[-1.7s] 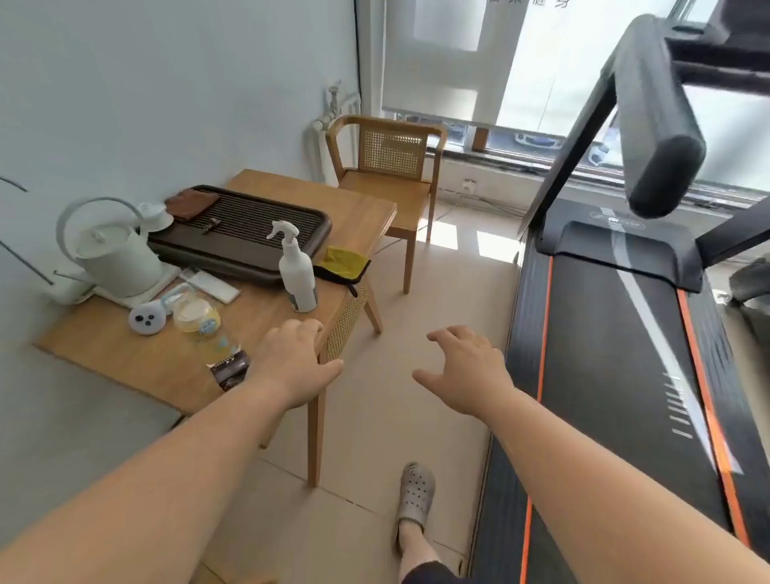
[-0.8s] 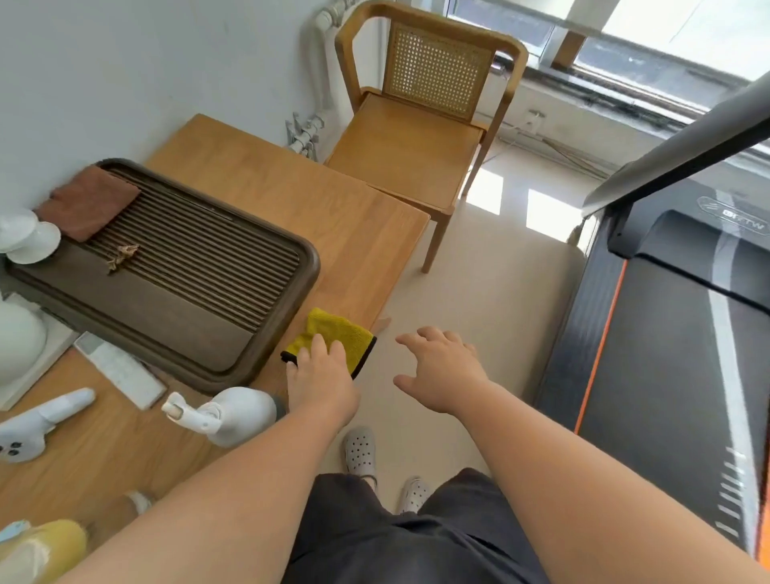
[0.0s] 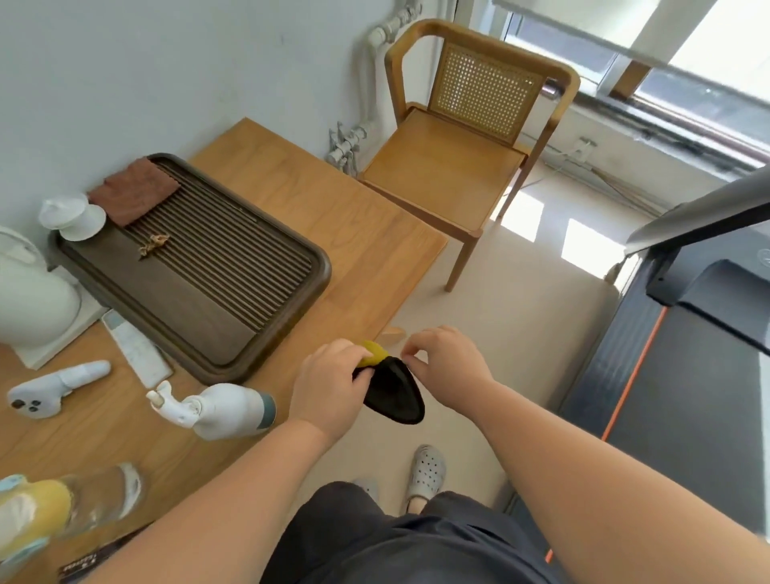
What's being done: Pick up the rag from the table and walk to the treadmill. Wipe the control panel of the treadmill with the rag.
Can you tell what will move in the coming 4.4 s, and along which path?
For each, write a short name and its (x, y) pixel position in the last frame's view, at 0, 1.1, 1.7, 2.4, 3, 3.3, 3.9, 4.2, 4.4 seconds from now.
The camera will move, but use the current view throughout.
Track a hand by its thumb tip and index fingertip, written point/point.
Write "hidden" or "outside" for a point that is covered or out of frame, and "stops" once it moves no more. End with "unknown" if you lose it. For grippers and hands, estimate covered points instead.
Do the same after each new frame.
yellow and gray rag: (389, 384) outside outside outside hidden outside outside outside outside
left hand: (369, 365)/(374, 363) outside outside unknown
right hand: (404, 355)/(401, 360) outside outside unknown

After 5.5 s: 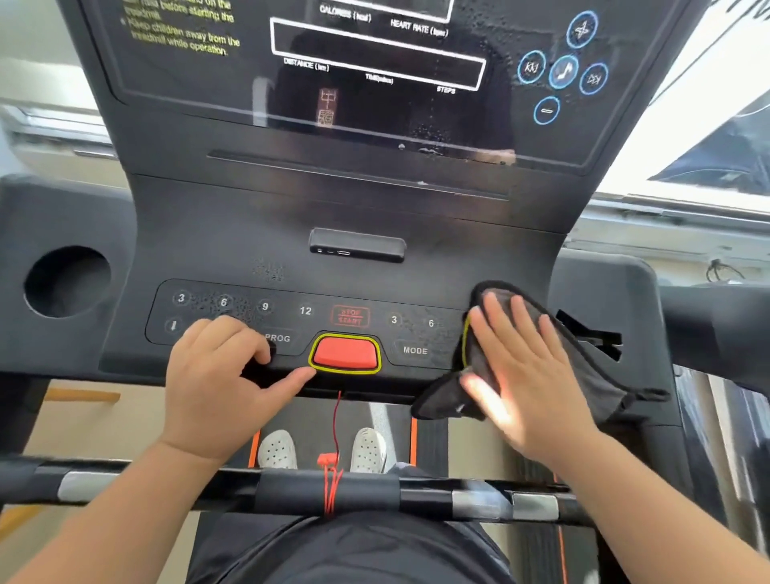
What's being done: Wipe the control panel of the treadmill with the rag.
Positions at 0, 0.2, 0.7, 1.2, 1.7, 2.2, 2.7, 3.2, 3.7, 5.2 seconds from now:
yellow and gray rag: (529, 359) (508, 343) (533, 361) (525, 370) (487, 352) (445, 336) (467, 354) (374, 352) (246, 326) (229, 344)
left hand: (309, 361)/(258, 361) (308, 362)/(257, 360) (308, 362)/(257, 361) (308, 362)/(256, 363) (307, 363)/(256, 364) (308, 363)/(256, 365) (248, 356)/(216, 361) (168, 371)/(122, 290) (134, 365)/(126, 287) (91, 381)/(80, 286)
right hand: (463, 375)/(473, 315) (448, 313)/(493, 255) (477, 354)/(497, 297) (460, 397)/(457, 335) (422, 373)/(421, 313) (383, 329)/(406, 266) (418, 331)/(461, 279) (300, 325)/(373, 277) (138, 321)/(205, 245) (142, 383)/(144, 315)

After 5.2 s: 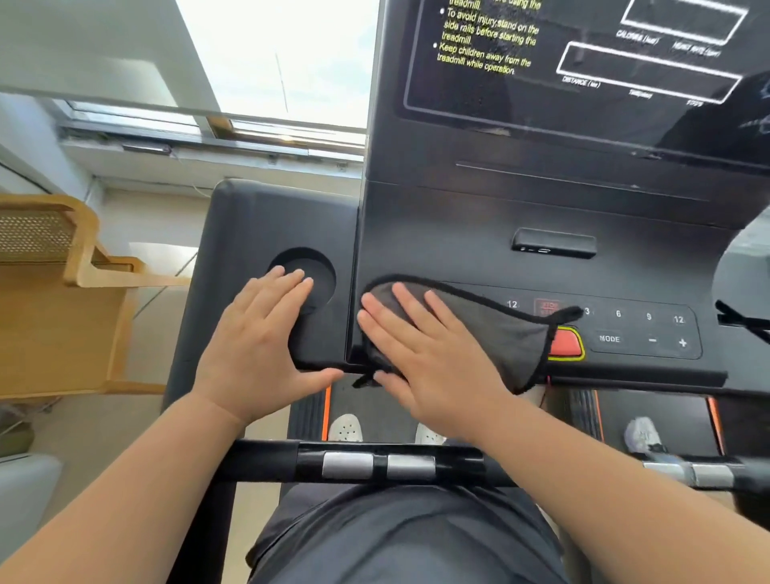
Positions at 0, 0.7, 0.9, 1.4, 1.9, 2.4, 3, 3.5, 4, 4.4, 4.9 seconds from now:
yellow and gray rag: (457, 335) (459, 341) (474, 339) (455, 334) (440, 320) (528, 345) (562, 348) (561, 311) (553, 313) (453, 315) (433, 326)
left hand: (338, 371)/(305, 284) (336, 365)/(306, 283) (330, 337)/(296, 278) (330, 338)/(295, 283) (316, 322)/(295, 289) (307, 310)/(295, 283) (387, 267)/(358, 233) (387, 258)/(356, 230) (361, 261)/(357, 226) (320, 281)/(328, 254) (395, 326)/(360, 273)
right hand: (378, 372)/(368, 310) (396, 377)/(380, 317) (432, 361)/(442, 294) (389, 365)/(376, 306) (384, 321)/(393, 260) (498, 330)/(531, 282) (539, 339)/(579, 290) (464, 291)/(490, 232) (522, 267)/(575, 228) (351, 331)/(367, 259) (443, 287)/(448, 275)

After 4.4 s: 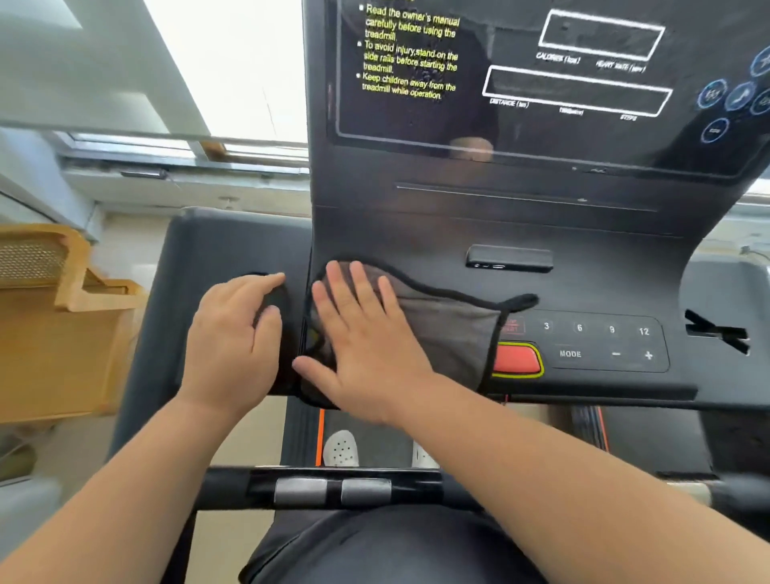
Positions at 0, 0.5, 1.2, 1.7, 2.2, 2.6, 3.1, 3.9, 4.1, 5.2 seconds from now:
yellow and gray rag: (405, 335) (386, 346) (415, 248) (437, 297) (401, 273) (383, 286) (366, 279) (407, 297) (375, 326) (390, 310)
left hand: (265, 306)/(277, 278) (346, 348)/(312, 296) (321, 272)/(342, 242) (281, 350)/(281, 332) (271, 350)/(276, 329) (271, 353)/(245, 301) (271, 353)/(244, 304) (259, 343)/(242, 297) (263, 342)/(242, 299) (263, 347)/(244, 303)
right hand: (299, 355)/(319, 281) (397, 306)/(402, 294) (487, 288)/(467, 282) (357, 401)/(377, 321) (340, 414)/(349, 329) (280, 452)/(307, 336) (270, 437)/(296, 325) (338, 337)/(333, 285) (307, 383)/(295, 325) (309, 334)/(312, 278)

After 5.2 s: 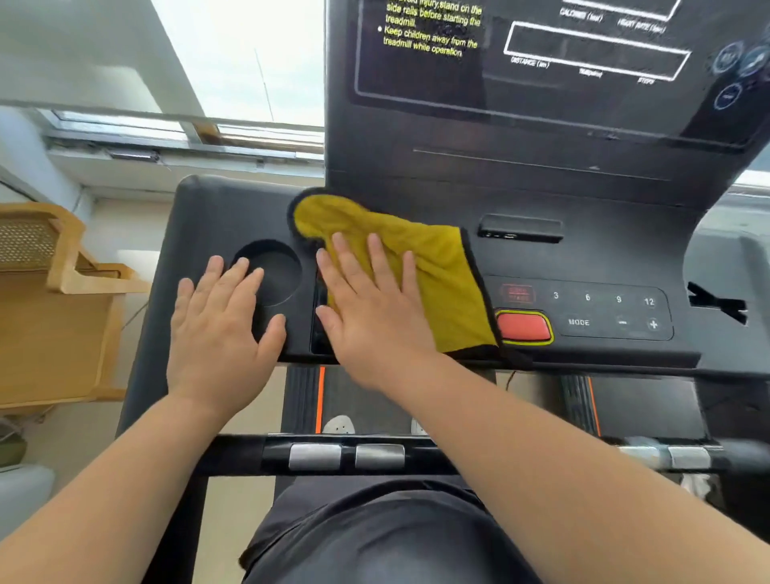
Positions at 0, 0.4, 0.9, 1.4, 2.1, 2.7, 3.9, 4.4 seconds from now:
yellow and gray rag: (403, 279) (547, 292) (592, 296) (667, 266) (671, 315) (669, 292) (657, 272) (653, 268)
left hand: (276, 316)/(254, 273) (384, 308)/(367, 263) (425, 307)/(393, 262) (468, 300)/(437, 259) (467, 301)/(432, 266) (470, 305)/(434, 271) (467, 301)/(435, 269) (474, 289)/(432, 253)
right hand: (323, 302)/(324, 247) (482, 303)/(479, 259) (527, 313)/(521, 270) (579, 255)/(631, 210) (613, 289)/(670, 259) (615, 248)/(683, 208) (580, 236)/(617, 197) (564, 234)/(605, 201)

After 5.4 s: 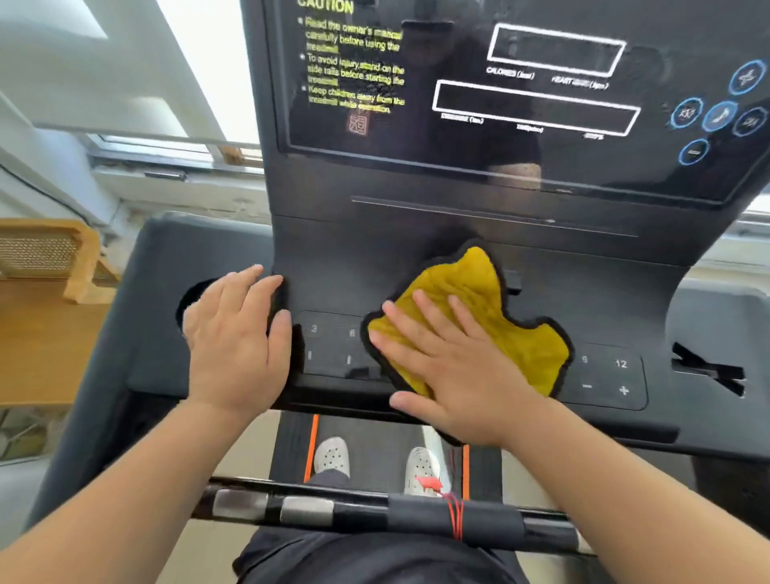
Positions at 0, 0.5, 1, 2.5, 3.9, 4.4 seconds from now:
yellow and gray rag: (463, 334) (383, 292) (363, 168) (437, 34) outside (413, 3)
left hand: (278, 311)/(271, 285) (253, 272)/(253, 233) (253, 206)/(250, 160) (257, 149)/(263, 99) (246, 101)/(251, 43) (247, 98)/(247, 30)
right hand: (386, 393)/(373, 332) (294, 310)/(298, 247) (286, 190)/(287, 98) (313, 51)/outside outside (309, 59)/outside

